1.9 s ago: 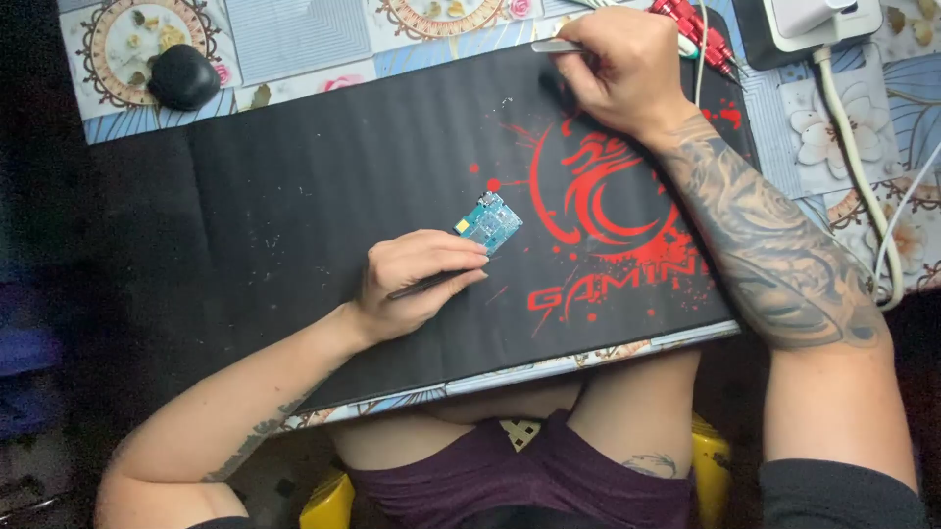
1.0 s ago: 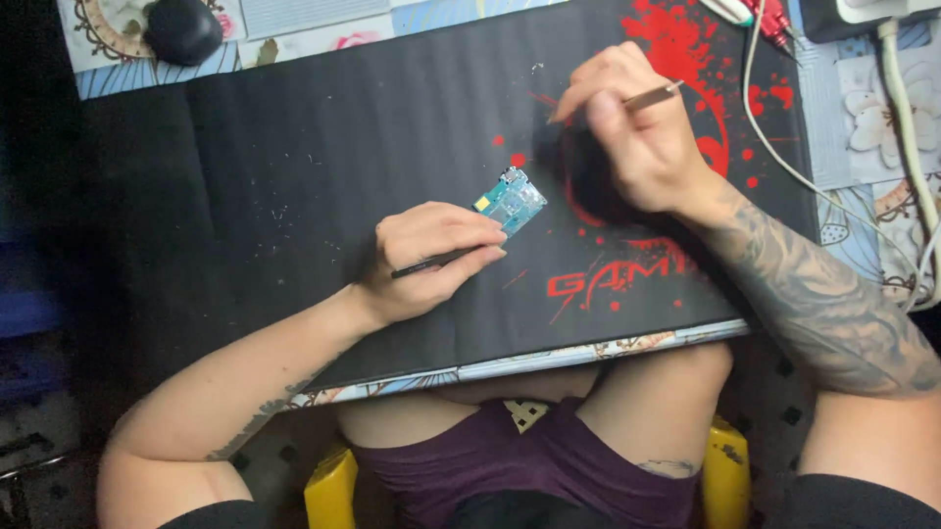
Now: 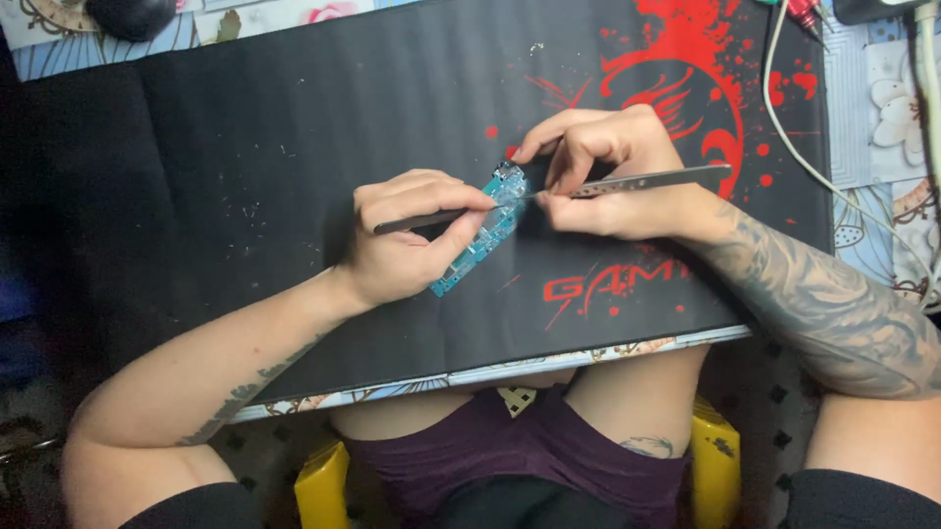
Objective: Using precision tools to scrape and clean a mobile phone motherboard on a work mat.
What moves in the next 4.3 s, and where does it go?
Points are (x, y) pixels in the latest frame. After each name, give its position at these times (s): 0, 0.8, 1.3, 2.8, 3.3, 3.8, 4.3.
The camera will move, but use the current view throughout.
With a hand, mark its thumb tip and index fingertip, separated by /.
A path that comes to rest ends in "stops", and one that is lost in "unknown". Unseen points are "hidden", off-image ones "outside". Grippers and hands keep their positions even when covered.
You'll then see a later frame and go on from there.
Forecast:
silver metal tweezers: (625, 184) (590, 247) stops
right hand: (537, 201)/(574, 204) (519, 216)/(569, 230) (514, 222)/(562, 236) (513, 225)/(554, 235) (514, 222)/(552, 235) (514, 228)/(557, 237) (513, 220)/(555, 233)

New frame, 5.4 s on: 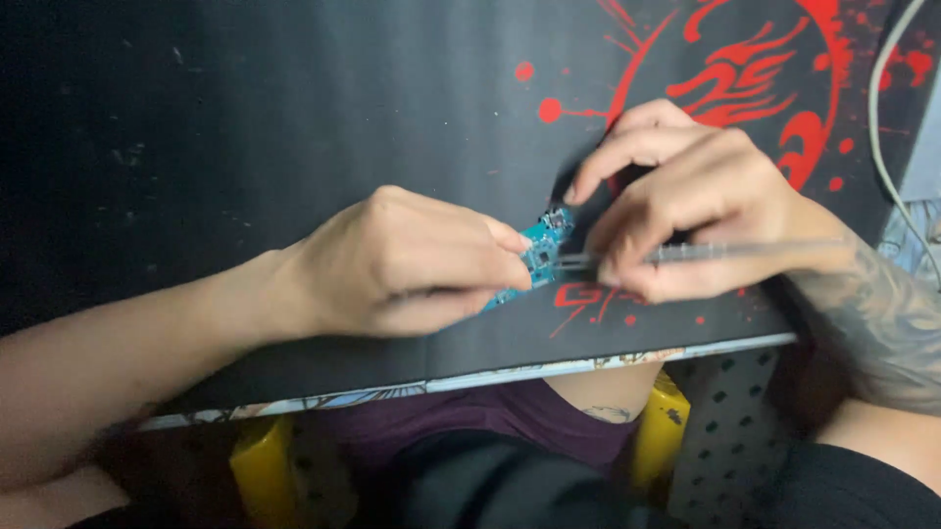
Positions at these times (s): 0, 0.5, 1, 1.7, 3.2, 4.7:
blue phone motherboard: (526, 269) (536, 254) (533, 254) (525, 282) (568, 265) (580, 248)
silver metal tweezers: (698, 253) (691, 252) (686, 257) (725, 223) (762, 188) (735, 209)
left hand: (496, 282)/(518, 285) (495, 278)/(518, 280) (490, 274)/(517, 278) (501, 279)/(526, 288) (518, 276)/(541, 271) (526, 245)/(543, 251)
right hand: (618, 282)/(623, 282) (602, 267)/(616, 272) (600, 266)/(623, 270) (624, 245)/(604, 226) (700, 199)/(678, 142) (666, 233)/(671, 231)

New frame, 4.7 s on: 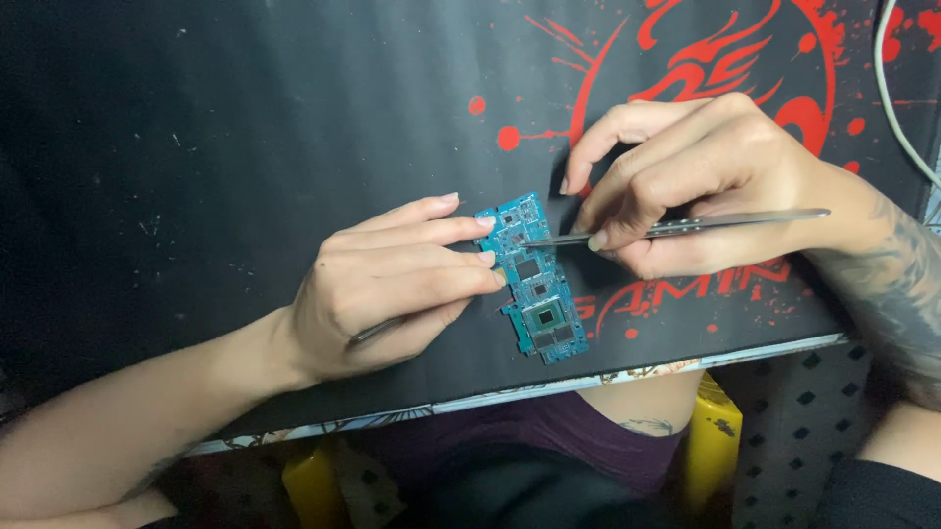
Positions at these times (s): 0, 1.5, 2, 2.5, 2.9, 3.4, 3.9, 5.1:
blue phone motherboard: (531, 278) (524, 281) (526, 297) (526, 298) (527, 294) (531, 298) (522, 288) (528, 302)
silver metal tweezers: (678, 228) (651, 309) (665, 325) (694, 294) (741, 181) (714, 98) (659, 296) (668, 318)
right hand: (607, 259)/(622, 253) (617, 323)/(647, 306) (583, 309)/(644, 308) (597, 284)/(657, 286) (638, 151)/(685, 168) (627, 51)/(662, 74) (582, 280)/(603, 286) (591, 324)/(591, 299)

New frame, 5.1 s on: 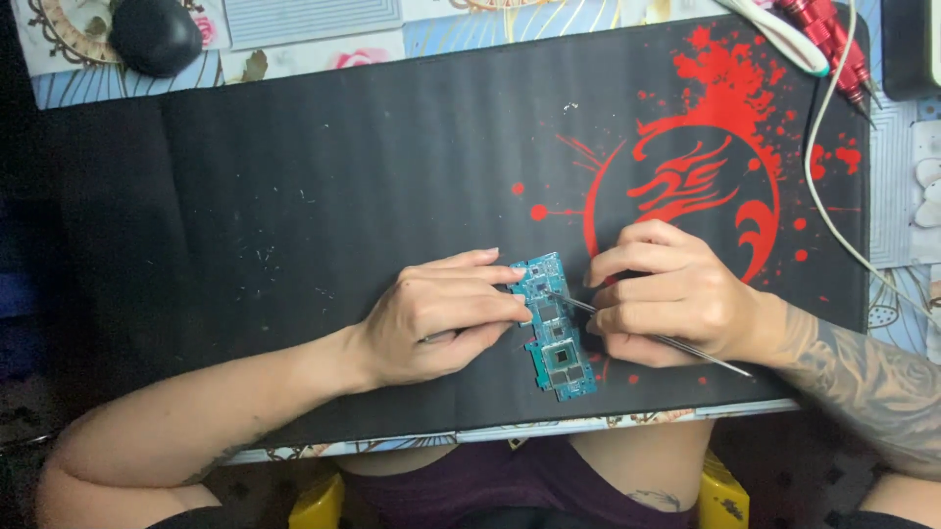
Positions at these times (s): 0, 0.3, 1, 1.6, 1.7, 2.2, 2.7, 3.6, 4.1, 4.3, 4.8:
blue phone motherboard: (551, 325) (552, 326) (553, 327) (551, 342) (544, 345) (553, 332) (541, 317) (560, 284) (564, 297) (549, 283) (548, 279)
silver metal tweezers: (656, 336) (661, 305) (645, 282) (581, 292) (583, 284) (595, 284) (626, 309) (656, 269) (644, 267) (646, 292) (639, 304)
thin black precision knife: (450, 334) (451, 334) (450, 336) (454, 339) (456, 339) (460, 345) (441, 326) (444, 308) (445, 315) (442, 311) (438, 312)
left hand: (510, 317)/(523, 316) (511, 319)/(525, 318) (512, 318)/(526, 318) (515, 326)/(522, 324) (512, 328)/(530, 324) (501, 334)/(515, 334) (490, 314)/(494, 318) (499, 292)/(508, 294) (499, 299)/(514, 305) (498, 293)/(514, 295) (498, 289)/(510, 290)
right hand: (599, 336)/(600, 325) (596, 294)/(583, 287) (592, 279)/(580, 261) (546, 317)/(536, 269) (542, 300)/(541, 265) (540, 339)/(547, 253) (582, 272)/(566, 268) (580, 250)/(573, 237) (558, 245)/(572, 252) (560, 279)/(574, 286) (561, 291)/(581, 301)

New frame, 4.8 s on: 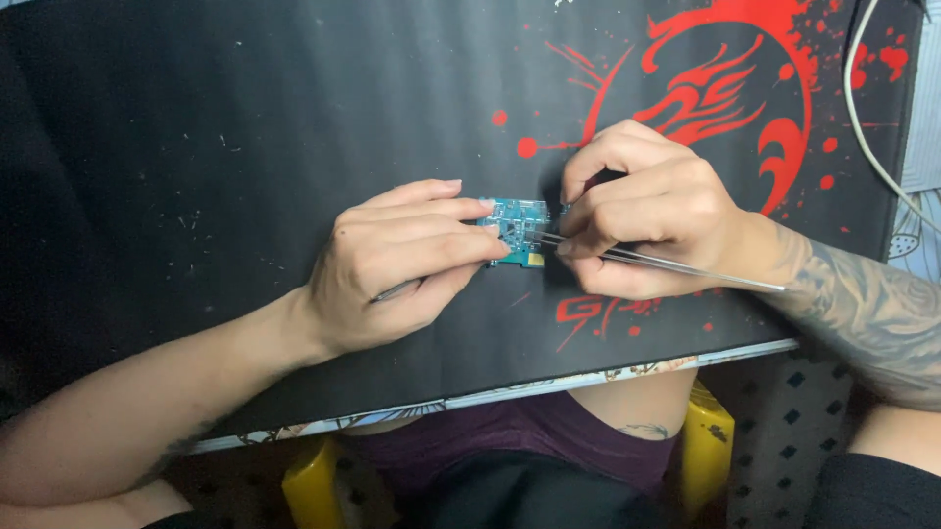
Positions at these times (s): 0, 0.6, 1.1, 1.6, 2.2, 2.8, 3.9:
blue phone motherboard: (544, 235) (542, 237) (543, 238) (542, 235) (540, 237) (541, 237) (531, 186)
silver metal tweezers: (656, 262) (646, 262) (647, 261) (630, 299) (645, 266) (646, 265) (681, 230)
thin black precision knife: (412, 284) (413, 284) (414, 285) (413, 284) (413, 283) (412, 283) (412, 307)
left hand: (484, 250)/(499, 251) (484, 249)/(498, 251) (484, 250)/(499, 251) (483, 248)/(498, 251) (487, 249)/(498, 251) (485, 248)/(500, 251) (481, 270)/(498, 275)
right hand: (560, 250)/(584, 259) (563, 256)/(579, 261) (560, 255)/(567, 258) (585, 298)/(592, 279) (552, 250)/(581, 265) (554, 254)/(584, 260) (569, 205)/(574, 196)

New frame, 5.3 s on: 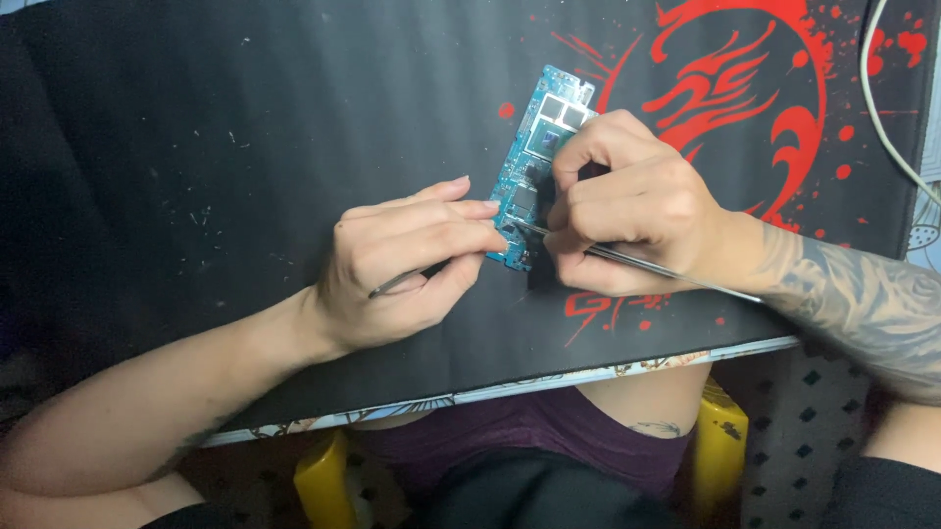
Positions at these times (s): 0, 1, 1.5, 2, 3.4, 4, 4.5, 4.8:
silver metal tweezers: (638, 262) (628, 273) stops
right hand: (542, 239)/(581, 251) (539, 244)/(602, 252) (543, 244)/(591, 261) (542, 251)/(586, 263) (537, 244)/(589, 258) (539, 250)/(586, 262) (538, 249)/(590, 261) (543, 241)/(596, 260)

